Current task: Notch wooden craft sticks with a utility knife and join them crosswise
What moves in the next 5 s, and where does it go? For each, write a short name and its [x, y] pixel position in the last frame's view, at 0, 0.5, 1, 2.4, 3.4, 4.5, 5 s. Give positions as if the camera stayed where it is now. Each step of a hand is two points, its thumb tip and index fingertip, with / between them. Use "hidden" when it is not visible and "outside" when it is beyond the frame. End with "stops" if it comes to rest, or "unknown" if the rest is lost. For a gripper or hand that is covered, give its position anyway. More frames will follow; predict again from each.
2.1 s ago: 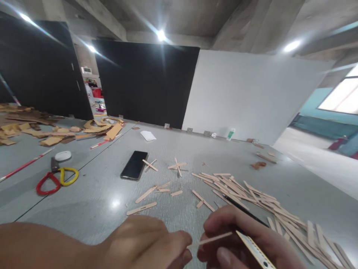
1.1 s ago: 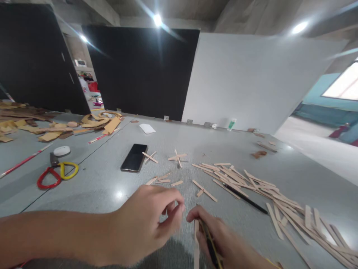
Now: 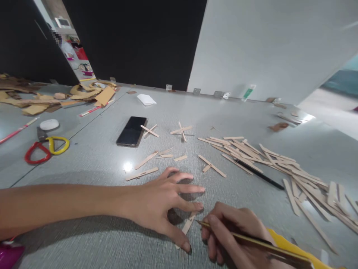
slim yellow and black utility knife: [255, 244] [250, 241] [251, 238] [240, 224] [248, 239] [247, 237] [245, 248]
left hand: [188, 262]/[209, 213] [190, 256]/[204, 214] [192, 256]/[208, 210] [194, 256]/[203, 222] [201, 258]/[205, 215] [200, 256]/[207, 218] [200, 258]/[205, 220]
right hand: [202, 212]/[206, 240] [196, 219]/[204, 240] [195, 212]/[206, 238] [191, 207]/[204, 234] [195, 210]/[210, 238] [195, 215]/[208, 237] [193, 218]/[208, 239]

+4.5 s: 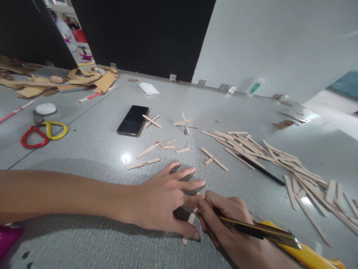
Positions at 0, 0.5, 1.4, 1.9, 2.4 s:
slim yellow and black utility knife: [249, 229] [247, 239] [254, 237] [251, 235] [252, 226]
right hand: [197, 205]/[208, 227] [195, 208]/[209, 229] [199, 200]/[211, 223] [197, 202]/[210, 224] [198, 198]/[210, 223]

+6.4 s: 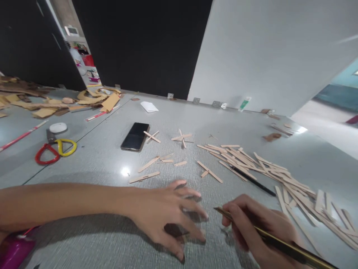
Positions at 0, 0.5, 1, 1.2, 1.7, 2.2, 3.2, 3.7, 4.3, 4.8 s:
notched wooden craft stick: [183, 238] [178, 220] [187, 232] [187, 230] stops
slim yellow and black utility knife: [268, 239] [262, 243] [255, 246] [244, 250] [237, 249] [235, 237] [234, 239] [237, 246] [239, 249] [243, 245]
left hand: [184, 261]/[205, 249] [174, 241]/[200, 230] [186, 264]/[207, 228] [190, 267]/[209, 220] [191, 260]/[205, 226] [192, 262]/[204, 226] [190, 262]/[203, 226] [189, 259]/[202, 226] [190, 261]/[203, 225] [192, 261]/[205, 222]

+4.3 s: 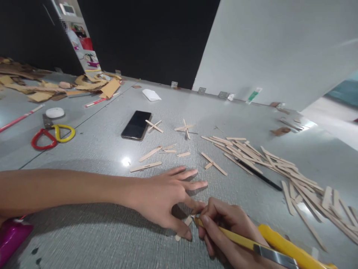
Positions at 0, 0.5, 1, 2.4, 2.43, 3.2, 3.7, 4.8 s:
slim yellow and black utility knife: [246, 243] [251, 240] [247, 233] [241, 229] [241, 229] [239, 233] [241, 232] [239, 261]
left hand: [193, 252]/[206, 217] [195, 251]/[209, 213] [197, 250]/[207, 218] [195, 247]/[206, 219] [195, 247]/[206, 219] [195, 248]/[203, 221] [196, 247]/[205, 220] [195, 244]/[204, 220]
right hand: [199, 216]/[205, 239] [203, 208]/[210, 237] [200, 202]/[208, 234] [199, 195]/[200, 230] [199, 195]/[200, 230] [196, 199]/[202, 233] [197, 200]/[202, 233] [211, 232]/[194, 227]

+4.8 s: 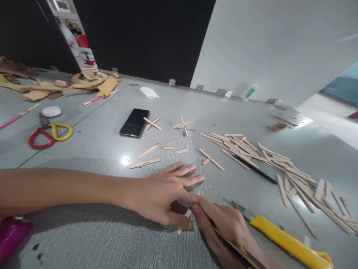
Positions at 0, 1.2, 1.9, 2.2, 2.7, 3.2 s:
slim yellow and black utility knife: [235, 248] [239, 228] [237, 223] [238, 228] [239, 227] [240, 231]
right hand: [208, 223]/[192, 219] [197, 195]/[204, 228] [197, 195]/[204, 227] [197, 194]/[203, 226] stops

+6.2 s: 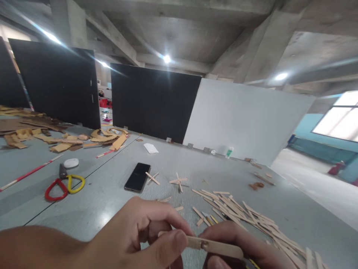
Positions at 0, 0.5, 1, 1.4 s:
notched wooden craft stick: [205, 245] [177, 165] [187, 198] [164, 201]
left hand: [195, 232]/[194, 253] [168, 166]/[167, 180] [181, 194]/[177, 207] [162, 225]/[156, 216]

